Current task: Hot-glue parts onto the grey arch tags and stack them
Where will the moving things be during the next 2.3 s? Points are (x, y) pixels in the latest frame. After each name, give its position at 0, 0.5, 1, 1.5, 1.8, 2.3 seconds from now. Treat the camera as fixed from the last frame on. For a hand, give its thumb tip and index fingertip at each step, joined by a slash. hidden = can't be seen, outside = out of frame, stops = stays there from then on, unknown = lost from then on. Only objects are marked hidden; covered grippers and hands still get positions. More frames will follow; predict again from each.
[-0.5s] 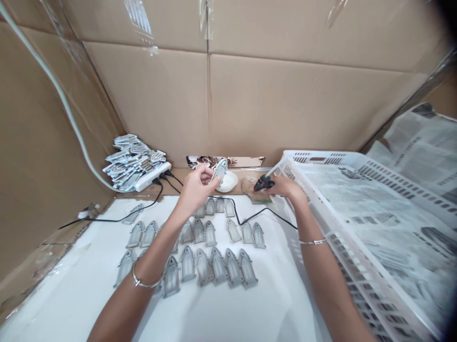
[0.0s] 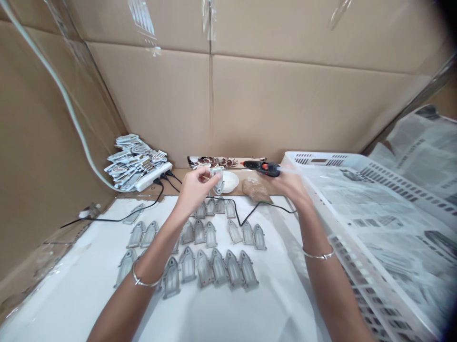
black hot glue gun: (263, 168) (248, 178) (247, 180) (245, 181) (254, 172) (269, 184)
right hand: (261, 173)/(264, 177) (249, 179)/(250, 184) (252, 181)/(249, 185) (250, 180)/(250, 187) (259, 175)/(256, 177) (271, 193)/(276, 190)

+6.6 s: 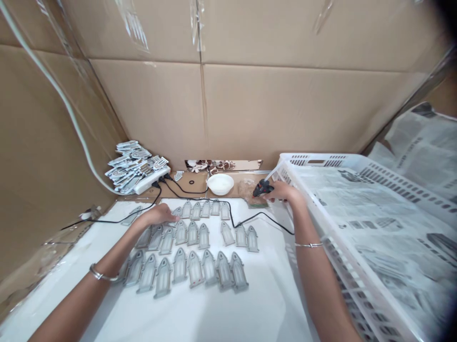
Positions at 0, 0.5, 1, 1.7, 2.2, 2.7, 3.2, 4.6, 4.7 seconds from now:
black hot glue gun: (263, 188) (249, 169) (225, 183) (225, 185) (221, 186) (258, 187) (252, 177) (227, 186) (227, 186)
grey arch tag: (176, 215) (186, 174) (199, 171) (202, 172) (201, 173) (202, 174) (203, 185) (207, 184) (207, 184)
left hand: (180, 219)/(165, 218) (189, 178)/(183, 175) (198, 177)/(195, 166) (201, 178)/(196, 167) (202, 179)/(197, 169) (202, 182)/(193, 179) (202, 179)/(195, 184) (204, 179)/(201, 183) (204, 179)/(201, 183)
right hand: (265, 199)/(270, 200) (246, 174)/(250, 179) (228, 183)/(228, 189) (228, 181)/(230, 189) (226, 179)/(228, 186) (259, 196)/(263, 192) (251, 184)/(255, 184) (231, 182)/(233, 189) (230, 182)/(234, 190)

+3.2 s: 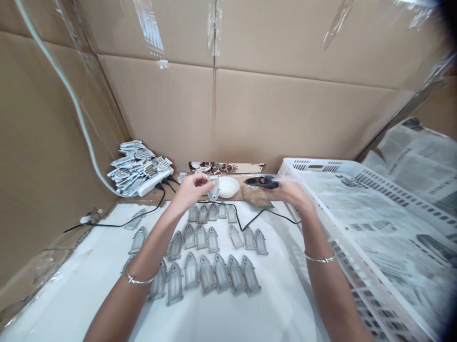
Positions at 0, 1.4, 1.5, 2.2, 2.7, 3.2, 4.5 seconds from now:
black hot glue gun: (262, 181) (242, 191) (242, 191) (241, 190) (241, 191) (240, 190) (274, 183)
grey arch tag: (214, 188) (218, 188) (218, 188) (218, 187) (217, 187) (217, 188) (177, 181)
left hand: (218, 183)/(209, 188) (220, 183)/(216, 187) (220, 183)/(216, 187) (219, 183)/(215, 186) (219, 183)/(217, 185) (220, 184)/(217, 186) (179, 177)/(177, 173)
right hand: (262, 188)/(265, 188) (246, 186)/(248, 194) (245, 186)/(248, 194) (244, 186)/(246, 193) (245, 186)/(245, 192) (246, 186)/(245, 193) (274, 193)/(276, 192)

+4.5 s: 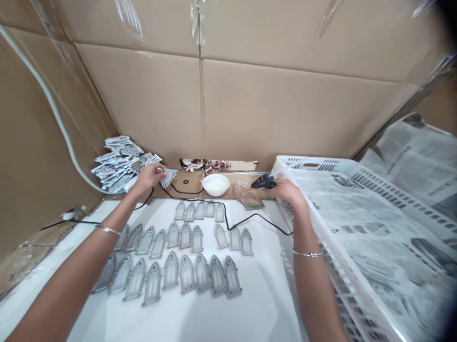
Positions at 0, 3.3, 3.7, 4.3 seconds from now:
black hot glue gun: (264, 181) hidden (256, 190) (241, 172)
grey arch tag: (121, 237) (121, 237) (121, 235) (182, 169)

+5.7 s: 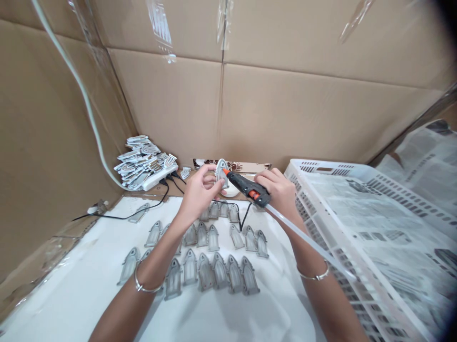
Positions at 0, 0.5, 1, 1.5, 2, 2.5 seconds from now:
black hot glue gun: (248, 188) (273, 193) (266, 175) (253, 185) (254, 188) (268, 181)
grey arch tag: (221, 174) (218, 175) (223, 184) stops
left hand: (228, 180)/(220, 172) (223, 183)/(215, 179) (225, 180)/(218, 185) stops
right hand: (256, 182)/(255, 189) (277, 203)/(281, 202) (260, 182)/(263, 184) (255, 188)/(254, 191) (258, 187)/(257, 194) (268, 185)/(272, 187)

